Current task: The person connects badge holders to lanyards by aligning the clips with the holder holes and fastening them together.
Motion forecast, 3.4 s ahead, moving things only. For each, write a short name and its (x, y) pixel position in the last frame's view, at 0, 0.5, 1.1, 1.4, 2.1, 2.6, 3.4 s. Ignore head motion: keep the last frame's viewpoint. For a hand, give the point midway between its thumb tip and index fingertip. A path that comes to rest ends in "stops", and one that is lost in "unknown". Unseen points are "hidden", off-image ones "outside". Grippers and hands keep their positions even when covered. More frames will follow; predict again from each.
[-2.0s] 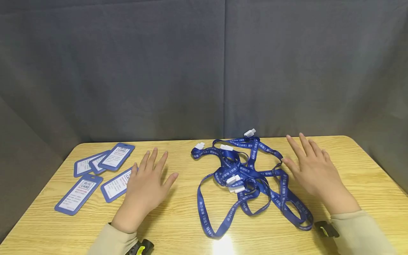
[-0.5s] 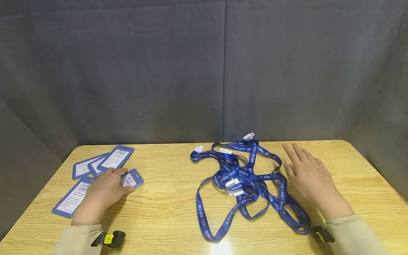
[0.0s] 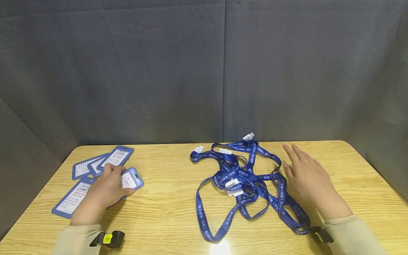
blue badge holder: (127, 181) (128, 185) (134, 181) (139, 179) (145, 178) (146, 178) (149, 178)
left hand: (136, 177) (136, 173) (141, 170) (145, 168) (151, 168) (153, 168) (156, 168)
right hand: (280, 153) (282, 153) (280, 155) (275, 156) (262, 160) (245, 164) (211, 139)

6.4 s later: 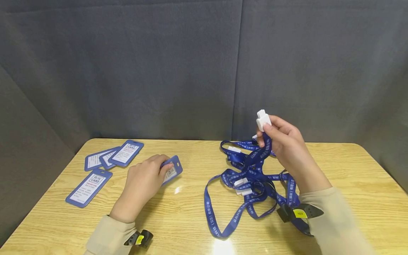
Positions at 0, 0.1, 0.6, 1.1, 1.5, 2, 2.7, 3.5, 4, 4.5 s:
blue badge holder: (169, 172) (170, 172) (174, 173) (177, 175) (180, 175) (187, 175) (196, 179) (206, 176) (207, 179) (208, 181)
blue lanyard with white clip: (263, 152) (264, 154) (262, 163) (261, 164) (252, 162) (241, 168) (241, 171) (245, 169) (241, 175) (242, 177)
left hand: (174, 161) (174, 161) (178, 165) (181, 166) (183, 165) (191, 166) (199, 167) (211, 166) (213, 168) (213, 171)
right hand: (257, 124) (260, 127) (261, 141) (253, 148) (245, 153) (234, 163) (228, 167) (230, 166) (227, 172) (227, 175)

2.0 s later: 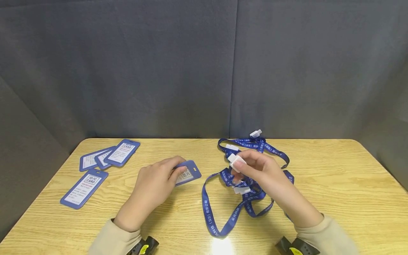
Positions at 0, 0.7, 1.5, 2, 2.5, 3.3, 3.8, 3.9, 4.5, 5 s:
blue badge holder: (185, 174) (194, 178) (204, 175) (205, 178) (206, 180) (207, 183) (207, 184) (208, 185) (207, 183) (206, 180)
blue lanyard with white clip: (240, 166) (239, 169) (243, 167) (239, 173) (240, 175) (239, 178) (239, 179) (239, 179) (238, 179) (239, 173)
left hand: (189, 165) (197, 166) (209, 164) (211, 167) (211, 170) (211, 171) (212, 172) (213, 172) (213, 171) (211, 167)
right hand: (232, 161) (226, 166) (228, 164) (225, 171) (225, 173) (222, 176) (221, 177) (221, 178) (221, 177) (224, 170)

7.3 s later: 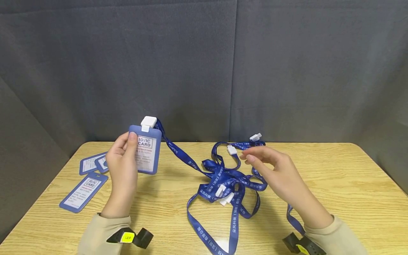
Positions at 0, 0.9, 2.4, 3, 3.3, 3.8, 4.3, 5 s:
blue badge holder: (144, 150) (147, 165) (149, 169) stops
blue lanyard with white clip: (185, 157) (180, 172) (184, 162) stops
left hand: (142, 132) (146, 154) (151, 161) (153, 159) (149, 158) (135, 158) (133, 153) (130, 147)
right hand: (243, 154) (240, 158) (237, 162) (236, 163) (236, 164) stops

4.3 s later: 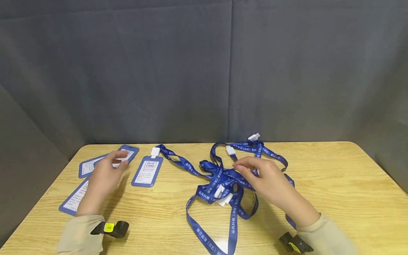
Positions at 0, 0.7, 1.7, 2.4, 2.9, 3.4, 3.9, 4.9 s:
blue badge holder: (124, 155) (124, 155) (126, 155) (123, 149) (139, 149) (161, 157) (179, 165) (182, 172)
left hand: (132, 155) (129, 149) (128, 154) (126, 140) (138, 136) (162, 143) (181, 150) (186, 156)
right hand: (234, 166) (233, 167) (235, 165) (236, 164) (233, 167) (233, 168) (233, 169) (226, 191)

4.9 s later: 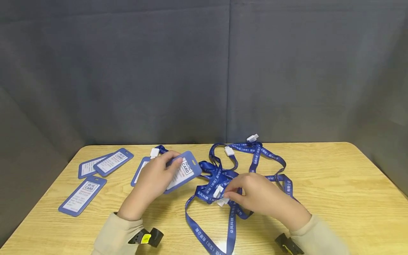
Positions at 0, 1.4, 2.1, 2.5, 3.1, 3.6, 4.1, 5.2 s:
blue badge holder: (180, 171) (177, 173) (178, 173) (178, 174) (178, 175) (180, 175) (186, 179) (197, 183)
blue lanyard with white clip: (231, 204) (233, 205) (239, 177) (256, 163) (297, 159) (298, 166) (279, 176) (248, 173)
left hand: (184, 156) (182, 158) (182, 159) (182, 159) (182, 159) (184, 160) (190, 163) (202, 168)
right hand: (225, 191) (226, 197) (248, 149) (291, 126) (361, 113) (333, 120) (267, 140) (229, 169)

